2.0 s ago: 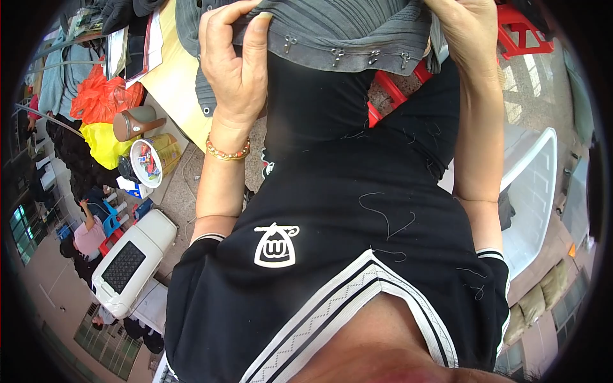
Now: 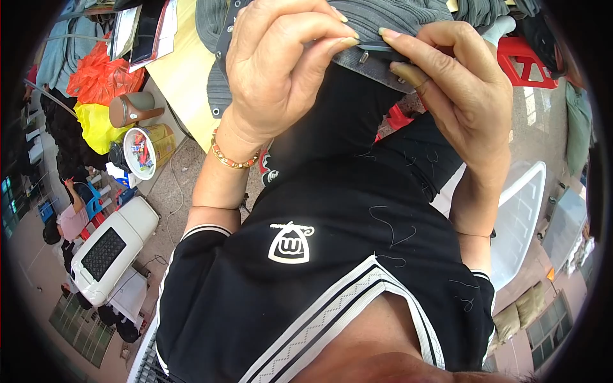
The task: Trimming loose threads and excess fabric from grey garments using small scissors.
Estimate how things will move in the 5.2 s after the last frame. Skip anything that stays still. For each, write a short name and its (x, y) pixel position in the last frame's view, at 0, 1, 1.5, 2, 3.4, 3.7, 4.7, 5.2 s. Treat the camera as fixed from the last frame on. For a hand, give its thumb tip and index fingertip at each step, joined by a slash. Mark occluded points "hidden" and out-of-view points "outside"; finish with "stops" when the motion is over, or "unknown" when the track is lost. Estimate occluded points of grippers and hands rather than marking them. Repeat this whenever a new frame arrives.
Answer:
grey ribbed garment with metal hooks: (369, 19) (409, 46) (397, 44) (404, 48) (396, 40) (411, 45) (378, 48) (382, 50)
small thread snips: (388, 53) (427, 81) (429, 83) (429, 84) (431, 72) (431, 68) (419, 48) (407, 41)
left hand: (334, 35)/(333, 26) (369, 51)/(374, 43) (350, 43)/(372, 34) (370, 39)/(383, 35) (363, 30)/(374, 27) (382, 43)/(368, 38) (329, 22)/(346, 9) (327, 23)/(337, 9)
right hand: (405, 77)/(387, 36) (426, 96)/(432, 57) (419, 98)/(429, 56) (418, 96)/(429, 57) (430, 90)/(422, 50) (437, 86)/(426, 46) (426, 71)/(414, 24) (417, 62)/(405, 23)

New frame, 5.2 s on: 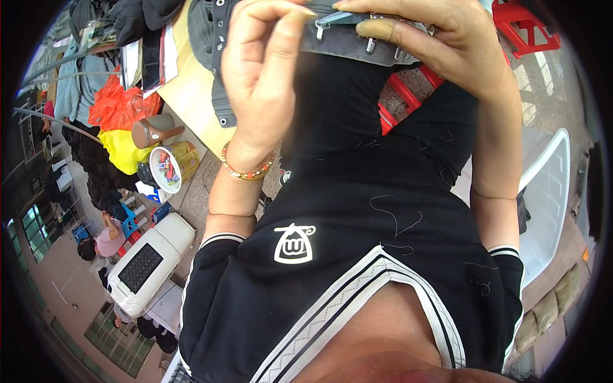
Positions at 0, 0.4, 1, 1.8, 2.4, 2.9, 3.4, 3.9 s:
grey ribbed garment with metal hooks: (340, 34) (350, 19) (332, 18) (351, 16) (356, 17) (345, 16) (332, 15) (349, 19)
small thread snips: (354, 17) (383, 11) (418, 7) (418, 38) (401, 43) (394, 47) (383, 46) (439, 36)
left hand: (284, 24)/(289, 10) (301, 35)/(285, 21) (266, 32)/(264, 28) (320, 34)/(330, 20) (325, 35)/(334, 18) (328, 45)/(329, 37) (333, 65)/(337, 58) (289, 28)/(287, 11)
right hand: (373, 34)/(346, 1) (402, 18)/outside (415, 24)/outside (395, 52)/(391, 9) (391, 59)/(387, 14) (387, 63)/(380, 17) (380, 62)/(372, 20) (405, 40)/(410, 5)

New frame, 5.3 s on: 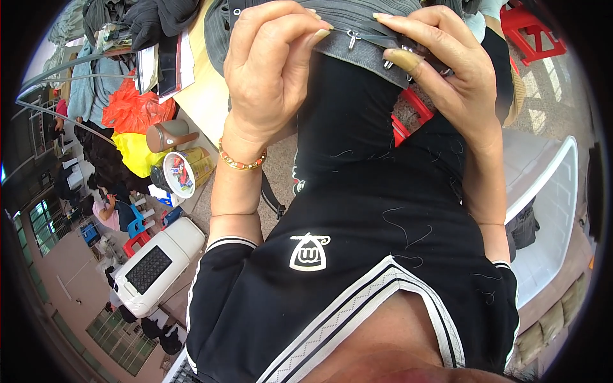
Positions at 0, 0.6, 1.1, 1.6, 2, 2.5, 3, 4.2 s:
grey ribbed garment with metal hooks: (345, 17) (341, 14) (344, 17) (364, 12) (368, 15) (336, 30) (369, 31) (364, 34)
small thread snips: (400, 43) (384, 39) (383, 38) (419, 27) (447, 50) (413, 59) (416, 58) (401, 65)
left hand: (311, 27)/(316, 20) (318, 32)/(321, 26) (328, 42)/(329, 36) (359, 79)/(344, 62) (304, 39)/(305, 31) (279, 63)/(280, 55) (331, 46)/(345, 26) (340, 47)/(341, 42)
right hand: (394, 62)/(385, 19) (386, 57)/(373, 12) (390, 52)/(378, 17) (422, 48)/(423, 7) (433, 64)/(431, 25) (407, 78)/(402, 39) (407, 77)/(400, 40) (393, 81)/(386, 38)

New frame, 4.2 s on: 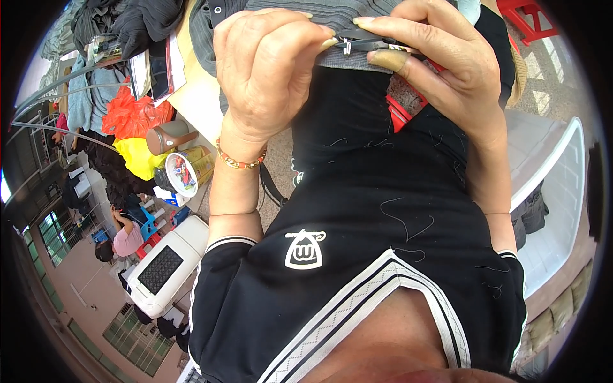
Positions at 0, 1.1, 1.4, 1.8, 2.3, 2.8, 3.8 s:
grey ribbed garment with metal hooks: (337, 15) (321, 36) (322, 38) (352, 14) (368, 14) (375, 24) (357, 27)
small thread snips: (383, 44) (348, 19) (351, 14) (442, 21) (435, 57) (425, 62) (398, 54)
left hand: (317, 32)/(316, 27) (281, 25)/(280, 12) (275, 26)/(280, 16) (354, 55)/(365, 23) (347, 46)/(365, 38) (338, 31)/(344, 17) (320, 24)/(334, 9)
right hand: (378, 62)/(363, 17) (358, 35)/(344, 2) (365, 24)/outside (422, 34)/outside (426, 73)/(424, 33) (413, 77)/(410, 35) (394, 70)/(384, 25)

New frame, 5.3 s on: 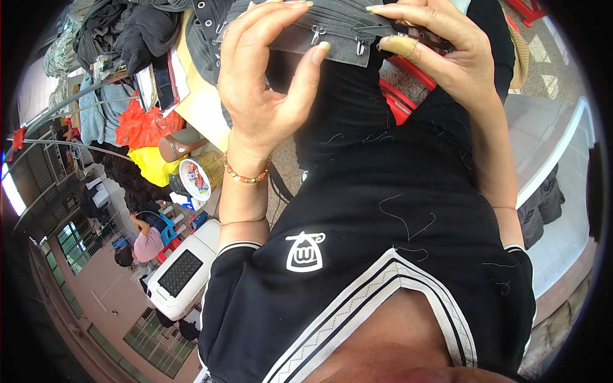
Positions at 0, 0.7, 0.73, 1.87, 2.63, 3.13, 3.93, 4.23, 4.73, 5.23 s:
grey ribbed garment with metal hooks: (321, 19) (330, 17) (332, 17) (318, 20) (314, 17) (317, 13) (314, 14) (310, 4) outside outside
small thread snips: (400, 31) (422, 3) (424, 4) (419, 36) (402, 51) (396, 47) (392, 42) (409, 29) (443, 1) outside
left hand: (319, 43)/(303, 8) (326, 54)/(319, 18) (329, 54)/(323, 18) (374, 99)/(376, 90) (333, 70)/(342, 66) (333, 69)/(342, 65) (335, 69)/(344, 65) (330, 58)/(350, 38) outside outside
right hand: (385, 51)/(376, 9) (397, 21)/outside (401, 20)/outside (408, 52)/(406, 18) (392, 66)/(387, 30) (385, 62)/(380, 25) (380, 57)/(376, 24) (395, 38)/(394, 9) (431, 14)/outside outside

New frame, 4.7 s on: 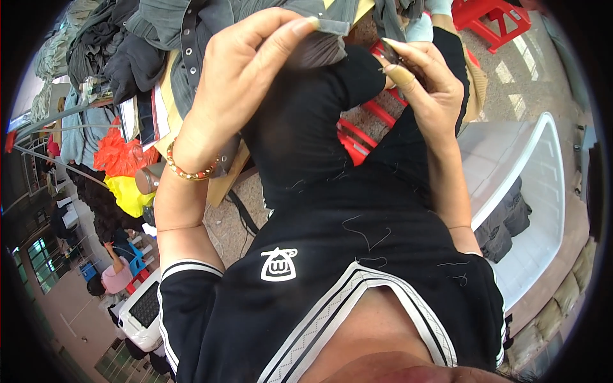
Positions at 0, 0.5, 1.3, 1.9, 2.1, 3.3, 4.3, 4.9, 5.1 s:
grey ribbed garment with metal hooks: (306, 43) (309, 19) (316, 32) (320, 32) (319, 27) (289, 17) (273, 7) (269, 15) (297, 21)
small thread snips: (395, 59) (379, 30) (365, 28) (372, 27) (381, 20) (335, 14) (331, 11) (331, 11) (336, 10)
left hand: (302, 32)/(303, 30) outside outside/(336, 7) outside/(340, 9) outside/(334, 4) outside outside outside outside
right hand: (383, 73)/(388, 46) (362, 44)/(362, 9) (356, 44)/(356, 12) (366, 41)/(364, 17) (377, 36)/(379, 8) (335, 33)/outside (331, 28)/outside (334, 27)/outside (343, 26)/outside

